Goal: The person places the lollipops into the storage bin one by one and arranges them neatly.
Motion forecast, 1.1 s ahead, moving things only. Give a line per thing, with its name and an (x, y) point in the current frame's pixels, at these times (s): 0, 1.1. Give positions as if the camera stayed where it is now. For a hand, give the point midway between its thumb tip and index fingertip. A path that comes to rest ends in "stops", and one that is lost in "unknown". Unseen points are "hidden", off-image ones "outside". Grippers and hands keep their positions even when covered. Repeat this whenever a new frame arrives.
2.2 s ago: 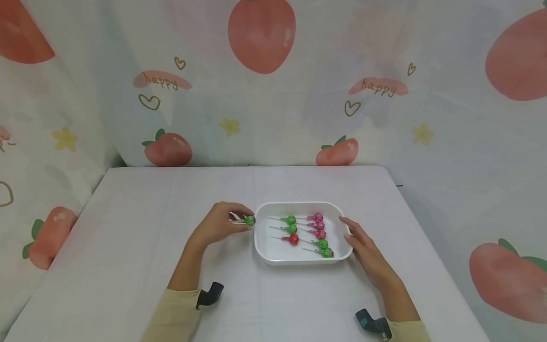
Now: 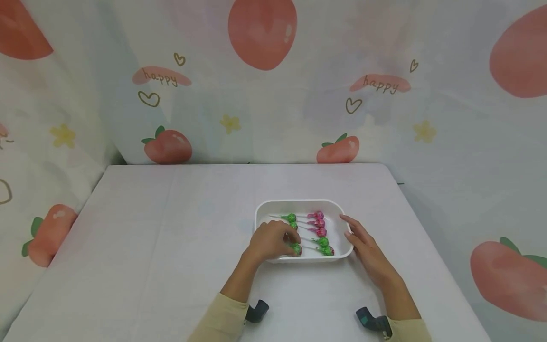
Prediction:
left hand: (307, 248) (301, 232)

